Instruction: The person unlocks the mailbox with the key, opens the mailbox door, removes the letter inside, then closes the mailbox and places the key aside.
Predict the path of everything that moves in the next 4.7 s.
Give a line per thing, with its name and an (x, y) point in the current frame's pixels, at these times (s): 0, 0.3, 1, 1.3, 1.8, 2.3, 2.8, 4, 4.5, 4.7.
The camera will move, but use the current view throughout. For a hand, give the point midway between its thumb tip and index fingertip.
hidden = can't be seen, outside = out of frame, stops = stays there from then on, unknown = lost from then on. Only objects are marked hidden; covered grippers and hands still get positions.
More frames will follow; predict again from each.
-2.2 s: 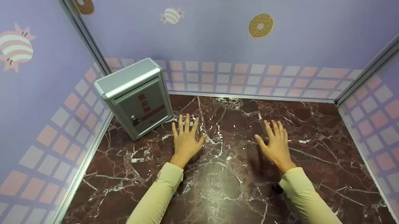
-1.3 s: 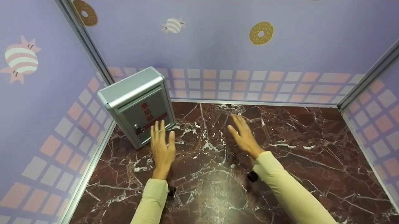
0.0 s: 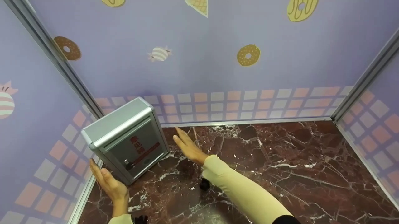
silver metal mailbox: (127, 141) (127, 141) (131, 142) (143, 139) (178, 133) (200, 130) (223, 130) (239, 130) stops
small black-headed key: (128, 166) (128, 166) (128, 166) (144, 162) (173, 156) (191, 152) (209, 150) (222, 150) stops
left hand: (95, 161) (93, 159) (102, 158) (116, 152) (149, 142) (173, 138) (192, 133) (200, 121) (211, 110) (213, 112)
right hand: (174, 129) (163, 126) (164, 127) (177, 126) (208, 125) (232, 129) (256, 132) (252, 144) (219, 149) (219, 150)

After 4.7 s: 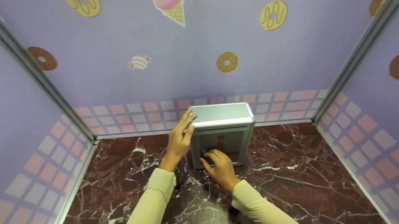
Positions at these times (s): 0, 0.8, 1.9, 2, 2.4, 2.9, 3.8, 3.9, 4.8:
small black-headed key: (204, 154) (203, 155) (205, 157) (205, 158) (207, 164) (211, 168) (215, 172) (215, 172) (223, 178)
right hand: (201, 155) (200, 155) (203, 157) (203, 158) (206, 164) (210, 168) (215, 171) (216, 172) (223, 176)

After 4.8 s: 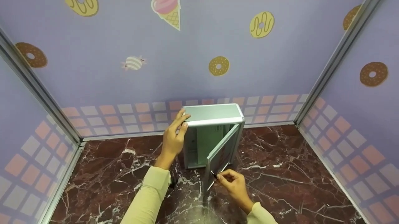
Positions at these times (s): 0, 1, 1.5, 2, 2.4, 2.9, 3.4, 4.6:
small black-headed key: (215, 176) (222, 179) (226, 181) (229, 182) (232, 182) (235, 182) (238, 183) (247, 182)
right hand: (215, 174) (223, 176) (227, 178) (230, 178) (233, 179) (236, 179) (238, 179) (245, 177)

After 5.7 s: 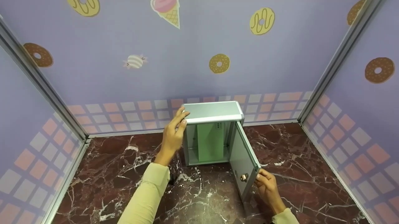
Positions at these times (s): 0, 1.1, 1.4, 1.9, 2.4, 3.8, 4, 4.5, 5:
right hand: (252, 173) (254, 171) (255, 172) (257, 170) (258, 159) stops

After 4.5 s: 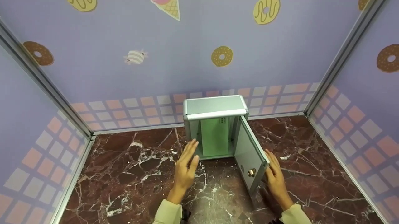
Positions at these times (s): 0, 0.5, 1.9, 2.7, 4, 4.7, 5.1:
left hand: (194, 147) (201, 145) (202, 137) (203, 134) (205, 130) (206, 128) (207, 126)
right hand: (262, 156) (263, 157) (268, 158) (268, 159) (275, 160) (278, 160) (280, 161)

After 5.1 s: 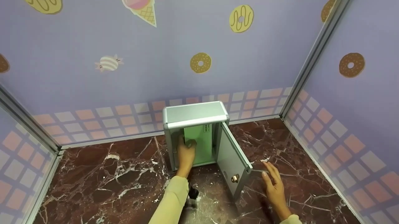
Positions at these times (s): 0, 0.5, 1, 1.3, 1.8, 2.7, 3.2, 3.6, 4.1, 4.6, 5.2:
light green envelope: (199, 143) (200, 142) (201, 142) (200, 143) (200, 150) (193, 167) (171, 179) (148, 178) (131, 178) (130, 187) (134, 190)
left hand: (188, 133) (190, 136) (190, 135) (189, 138) (188, 145) (181, 164) (158, 178) (142, 179) (134, 173) (140, 174) (148, 175)

